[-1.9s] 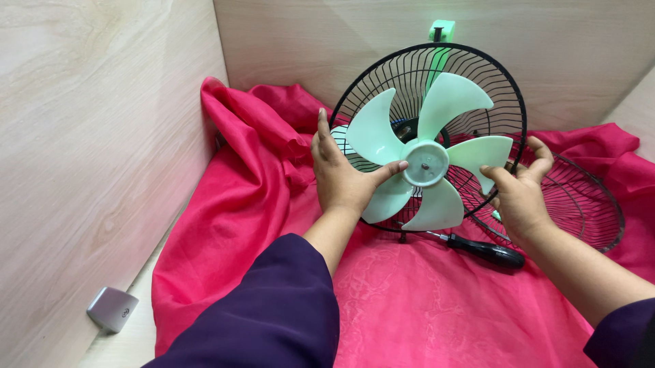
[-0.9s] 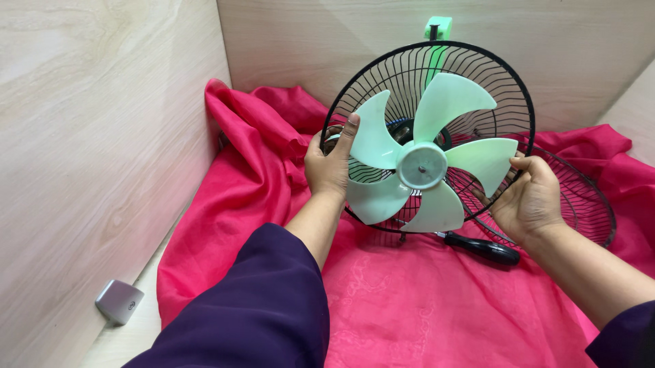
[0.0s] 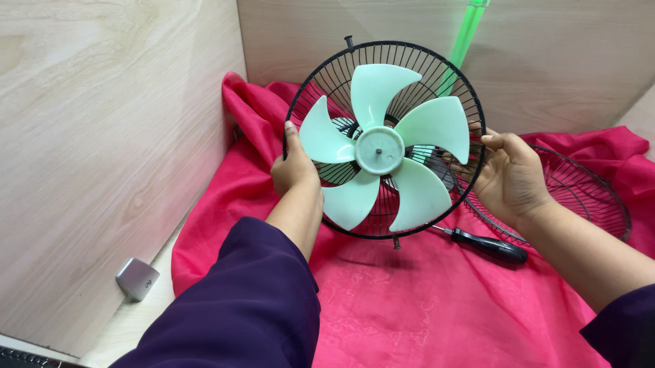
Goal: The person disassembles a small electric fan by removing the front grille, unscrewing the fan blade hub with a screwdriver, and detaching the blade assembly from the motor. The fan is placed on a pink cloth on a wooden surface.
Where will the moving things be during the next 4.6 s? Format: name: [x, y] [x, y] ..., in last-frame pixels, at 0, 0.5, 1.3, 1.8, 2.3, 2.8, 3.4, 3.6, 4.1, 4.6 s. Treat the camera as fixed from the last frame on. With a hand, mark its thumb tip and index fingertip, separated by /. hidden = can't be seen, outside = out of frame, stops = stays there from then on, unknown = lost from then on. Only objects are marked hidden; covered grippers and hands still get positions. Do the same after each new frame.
mint green five-blade fan propeller: [380, 150] [364, 181] [356, 180] [364, 180] [392, 173] [367, 172] [349, 175] [352, 174] [373, 170] [390, 168]
black wire rear grille with motor: [385, 140] [367, 177] [364, 177] [370, 179] [387, 178] [373, 178] [365, 178] [368, 177] [380, 179] [385, 178]
green curved fan stand with metal base: [450, 80] [450, 80] [450, 80] [444, 153] [449, 147] [458, 159] [462, 155] [470, 144] [502, 131] [557, 154]
left hand: [290, 120]/[307, 152] [270, 164]/[297, 190] [267, 179]/[295, 202] [270, 176]/[286, 190] [415, 177]/[387, 133] [388, 181]/[360, 142] [367, 177]/[339, 145] [371, 175]/[344, 144] [394, 174]/[365, 140] [413, 173]/[380, 138]
right hand: [489, 137]/[467, 127] [469, 153]/[440, 165] [444, 177]/[446, 181] [497, 177]/[497, 175] [505, 170]/[505, 175] [530, 175]/[526, 182] [557, 182]/[550, 197] [556, 185]/[550, 201] [622, 162]/[612, 177] outside

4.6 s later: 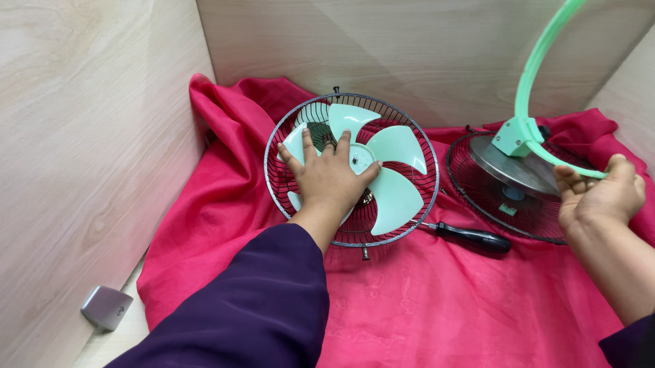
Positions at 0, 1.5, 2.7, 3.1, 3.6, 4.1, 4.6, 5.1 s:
mint green five-blade fan propeller: [356, 160] [357, 167] [386, 166] [388, 166] [386, 166] [389, 171] [393, 174] [400, 177]
black wire rear grille with motor: [352, 172] [355, 177] [386, 185] [384, 185] [385, 185] [387, 189] [391, 191] [412, 197]
green curved fan stand with metal base: [518, 137] [528, 164] stops
left hand: [379, 164]/[345, 130] [360, 200]/[351, 136] [391, 195]/[378, 147] [396, 193]/[377, 144] [398, 189]/[375, 142] [401, 206]/[378, 155] [405, 213]/[381, 143] [414, 181]/[386, 128]
right hand: [618, 158]/[618, 164] [429, 203]/[426, 192] [461, 196]/[447, 203] [447, 168]/[438, 157] [414, 185]/[419, 172] [431, 170]/[397, 187] [428, 173]/[394, 190] [416, 156]/[392, 181]

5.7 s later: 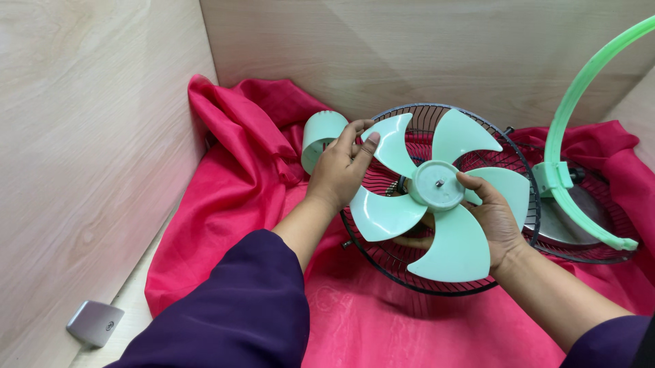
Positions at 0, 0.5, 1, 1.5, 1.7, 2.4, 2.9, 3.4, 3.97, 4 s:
mint green five-blade fan propeller: [438, 185] [452, 193] [451, 207] [462, 210] [462, 211] [451, 197] [451, 194] [456, 204] [457, 210] [457, 210]
left hand: [368, 140]/[366, 131] [390, 182]/[397, 134] [376, 204]/[425, 185] [416, 229]/[456, 192] [417, 227]/[463, 190] [431, 209]/[456, 179] [436, 219]/[457, 185] [445, 213]/[462, 178] [437, 215]/[452, 181] [437, 215]/[451, 181]
right hand: [460, 173]/[422, 178] [475, 180]/[423, 190] [474, 192]/[429, 205] [487, 194]/[447, 207] [491, 191]/[448, 209] [460, 191]/[461, 207] [443, 197]/[473, 202] [452, 200]/[465, 224] [458, 209]/[456, 229] [459, 210]/[456, 229]

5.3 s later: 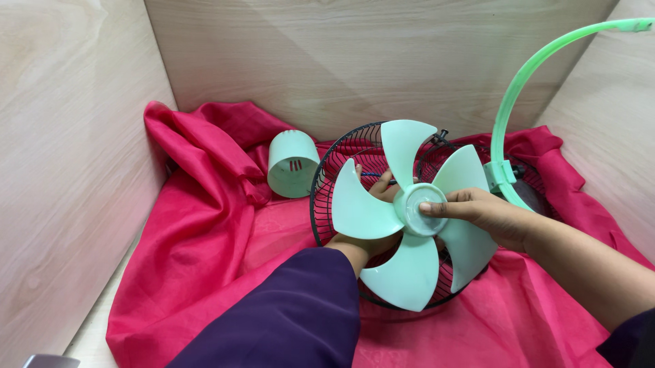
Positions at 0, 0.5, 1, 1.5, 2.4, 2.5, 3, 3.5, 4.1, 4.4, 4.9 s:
mint green five-blade fan propeller: [423, 209] [433, 198] [467, 138] [490, 147] [542, 127] [526, 134] [492, 169] [494, 178] [488, 179] stops
black wire rear grille with motor: [399, 213] [395, 215] [389, 213] [383, 211] stops
left hand: [415, 221]/[420, 192] [413, 217]/[419, 186] [396, 207]/[402, 190] [386, 203]/[389, 185] [382, 199]/[385, 188] [382, 200]/[386, 187] [383, 198]/[387, 187] [383, 199]/[385, 185] [388, 201]/[379, 181] stops
right hand: [420, 204]/[427, 226] [437, 188]/[428, 215] [484, 156]/[467, 148] [513, 167]/[510, 156] [564, 150]/[572, 146] [556, 157]/[557, 151] [508, 193]/[505, 178] [495, 205]/[498, 195] [418, 251]/[409, 207] [425, 251]/[412, 215] [494, 234]/[484, 232]

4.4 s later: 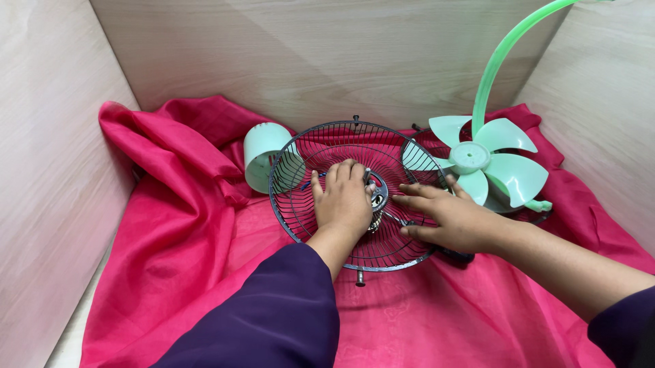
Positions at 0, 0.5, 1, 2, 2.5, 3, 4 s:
black-handled screwdriver: [453, 254] [453, 254] [453, 254] [456, 230] [497, 183] [524, 133] [433, 139]
left hand: [371, 189]/[360, 168] [370, 186]/[358, 165] [368, 185]/[358, 166] [370, 182]/[360, 163] [371, 183]/[360, 166] [370, 183]/[362, 164] [383, 197]/[361, 189]
right hand: [410, 233]/[396, 198] [476, 211]/[466, 210] [436, 270]/[426, 233] [473, 240]/[469, 205] [532, 148]/[529, 147] [574, 87]/[576, 77] [467, 84]/[468, 66]

